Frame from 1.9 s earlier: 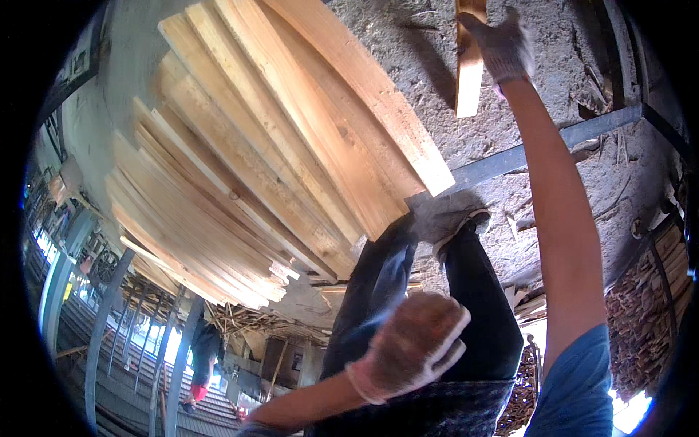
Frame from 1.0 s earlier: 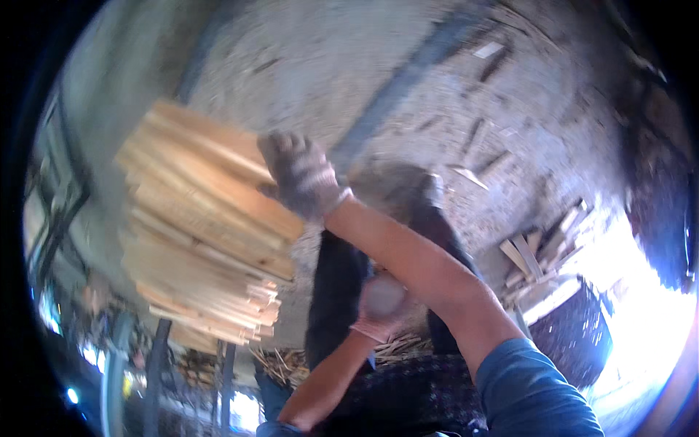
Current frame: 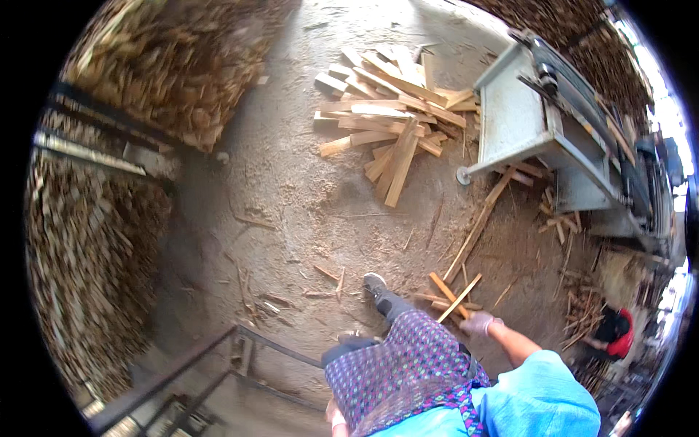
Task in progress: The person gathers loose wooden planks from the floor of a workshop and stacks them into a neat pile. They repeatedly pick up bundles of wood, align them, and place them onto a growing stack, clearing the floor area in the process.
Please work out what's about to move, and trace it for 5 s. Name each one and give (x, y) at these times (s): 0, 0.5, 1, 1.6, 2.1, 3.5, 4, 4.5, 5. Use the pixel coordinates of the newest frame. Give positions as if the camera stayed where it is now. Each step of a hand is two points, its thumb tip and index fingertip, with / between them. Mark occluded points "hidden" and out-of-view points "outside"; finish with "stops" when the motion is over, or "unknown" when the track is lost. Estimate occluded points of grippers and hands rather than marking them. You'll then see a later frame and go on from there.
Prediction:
bundle of wooden planks: (388, 137) (388, 137) (388, 137) (388, 137) (374, 138) (370, 143) (375, 146) (379, 171) (383, 195)
left hand: (339, 395)/(338, 398) (261, 324)/(259, 324) (231, 189)/(228, 188) (312, 116)/(310, 109) (360, 112)/(357, 101) (370, 120)/(367, 126) (367, 138)/(364, 140) (377, 159)/(371, 165) (394, 174)/(380, 185)
right hand: (460, 326)/(466, 323) (428, 300)/(432, 306) (374, 295)/(377, 305) (380, 202)/(398, 210) (388, 176)/(397, 195) (385, 156)/(377, 165) (380, 168)/(365, 179) (372, 199)/(359, 192) (370, 214)/(359, 206)

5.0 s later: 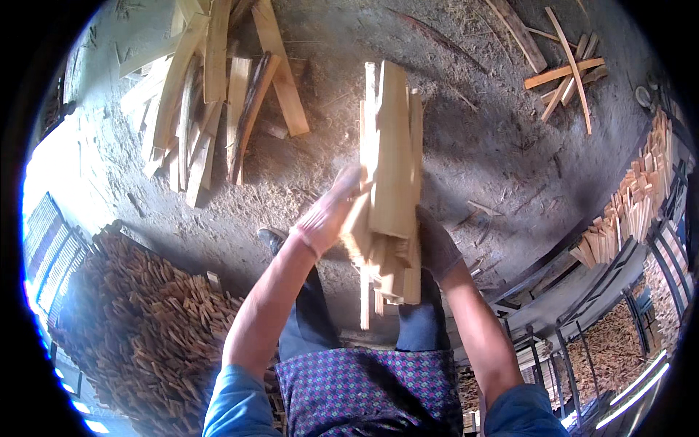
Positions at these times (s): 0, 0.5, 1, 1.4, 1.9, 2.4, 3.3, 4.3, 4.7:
bundle of wooden planks: (388, 186) (375, 201) (196, 390) outside outside outside hidden hidden hidden
dark bark-edged wood strip: (253, 111) (253, 111) (253, 111) (253, 111) (253, 111) (253, 111) (253, 111) (253, 111) (259, 148)
thin pale wood strip: (186, 120) (186, 120) (186, 120) (186, 120) (186, 120) (186, 120) (186, 120) (186, 120) (214, 140)
left hand: (348, 167)/(364, 171) (366, 207)/(375, 200) (260, 365)/(259, 301) outside outside outside outside (200, 186)/(181, 170) (223, 196)/(218, 193)
right hand: (416, 207)/(394, 208) (396, 216)/(385, 217) (338, 306)/(332, 289) outside/(172, 425) outside outside/(166, 430) (235, 371)/(240, 345) (252, 179)/(281, 167) (250, 164)/(259, 172)

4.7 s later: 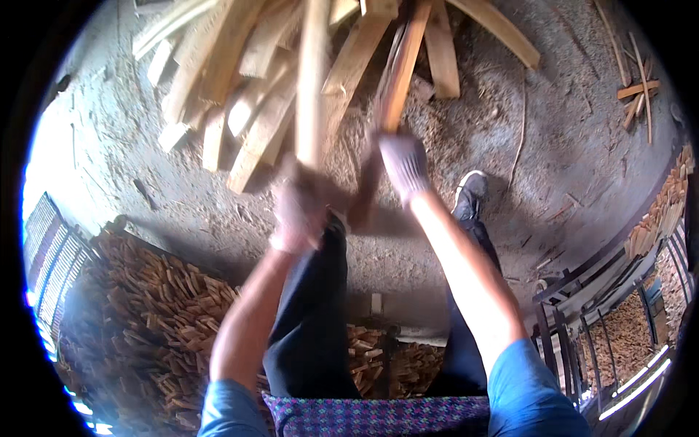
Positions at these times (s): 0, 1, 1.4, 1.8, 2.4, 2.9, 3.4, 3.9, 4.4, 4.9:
dark bark-edged wood strip: (391, 104) (554, 141) stops
thin pale wood strip: (312, 82) (551, 141) stops
brown bark-covered wood strip: hidden (292, 6) (387, 122) (462, 211) (501, 127) stops
light wooden plank: (497, 24) (510, 29) (490, 46) (523, 139) (376, 43) (348, 63) (328, 49) (334, 37) hidden hidden
bundle of wooden planks: (235, 71) (235, 71) (235, 71) (235, 71) (235, 71) (254, 56) (282, 58) (285, 72) (279, 96) (374, 145)
left hand: (321, 176)/(311, 170) (308, 55)/(289, 46) (399, 239)/(383, 226) (419, 289)/(413, 278) (295, 155)/(263, 112) (215, 44)/(194, 25) (256, 64)/(251, 48) (225, 52)/(232, 52) (217, 45)/(260, 40) (333, 166)/(316, 157)
right hand: (373, 126)/(378, 140) (514, 52)/(531, 19) (484, 109)/(490, 114) (480, 201)/(481, 204) (361, 125)/(382, 132) (321, 76)/(330, 79) (319, 92)/(328, 71) (306, 75)/(314, 62) (308, 48)/(319, 43) (423, 165)/(433, 149)

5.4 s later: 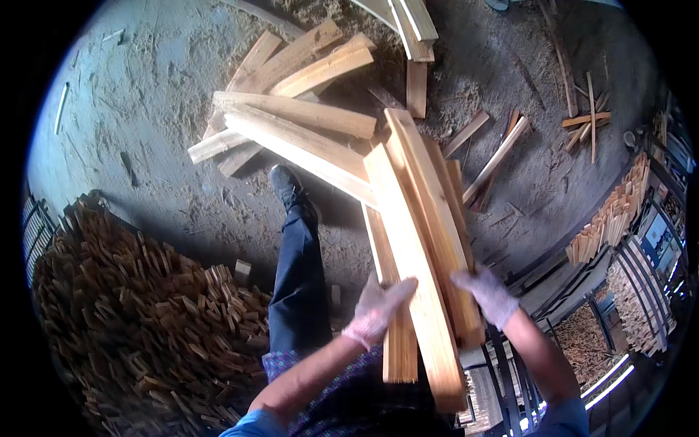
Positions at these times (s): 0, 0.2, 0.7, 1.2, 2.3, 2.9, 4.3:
bundle of wooden planks: (424, 251) (413, 227) (395, 215) (445, 258) outside hidden hidden
left hand: (413, 276)/(397, 269) (411, 246)/(412, 243) (380, 218)/(391, 221) (450, 293)/(446, 287) outside unknown
right hand: (452, 268)/(449, 264) (431, 207)/(421, 221) (415, 222)/(402, 228) (459, 290)/(461, 273) outside unknown

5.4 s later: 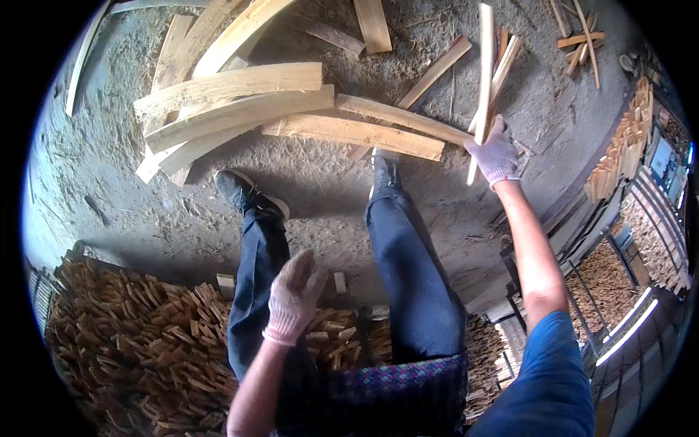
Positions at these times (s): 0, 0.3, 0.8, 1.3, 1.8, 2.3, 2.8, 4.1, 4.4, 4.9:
thin pale wood strip: (483, 93) (501, 86) stops
flat wooden plank: (355, 133) (355, 133) (356, 174) (211, 87) (211, 87) (211, 87) (220, 109) hidden hidden hidden
narrow wooden slat: (404, 117) (406, 116) (476, 128) (482, 156) stops
bundle of wooden planks: (229, 98) (229, 98) (229, 98) (229, 98) (241, 98) (238, 100) (248, 100) (234, 105) (241, 116) (267, 150)
left hand: (318, 271)/(310, 253) (328, 181)/(326, 144) (340, 176)/(343, 154) (262, 160)/(232, 140) (248, 133)/(267, 136) (215, 137)/(242, 116) (233, 133)/(254, 122) (201, 132)/(209, 122) (202, 138)/(218, 131) (201, 201)/(230, 183)
right hand: (461, 138)/(484, 116) (417, 140)/(430, 109) (482, 164)/(487, 156) (281, 63)/(282, 25) (173, 38)/(168, 37) (198, 75)/(212, 38) (193, 62)/(193, 42) (200, 116)/(231, 89) (198, 106)/(213, 105) (198, 178)/(236, 153)

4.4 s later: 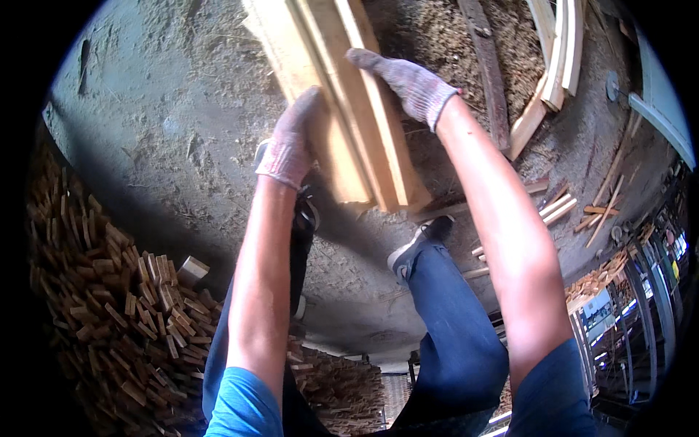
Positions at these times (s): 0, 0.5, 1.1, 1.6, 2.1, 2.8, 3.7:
bundle of wooden planks: (333, 93) (381, 180) (397, 225) (433, 355) hidden hidden hidden
left hand: (308, 91)/(316, 95) (332, 219)/(355, 203) (379, 277)/(406, 261) outside/(456, 410) unknown
right hand: (354, 57)/(346, 65) (391, 203)/(396, 179) (439, 220)/(414, 220) (496, 411)/(458, 375) unknown

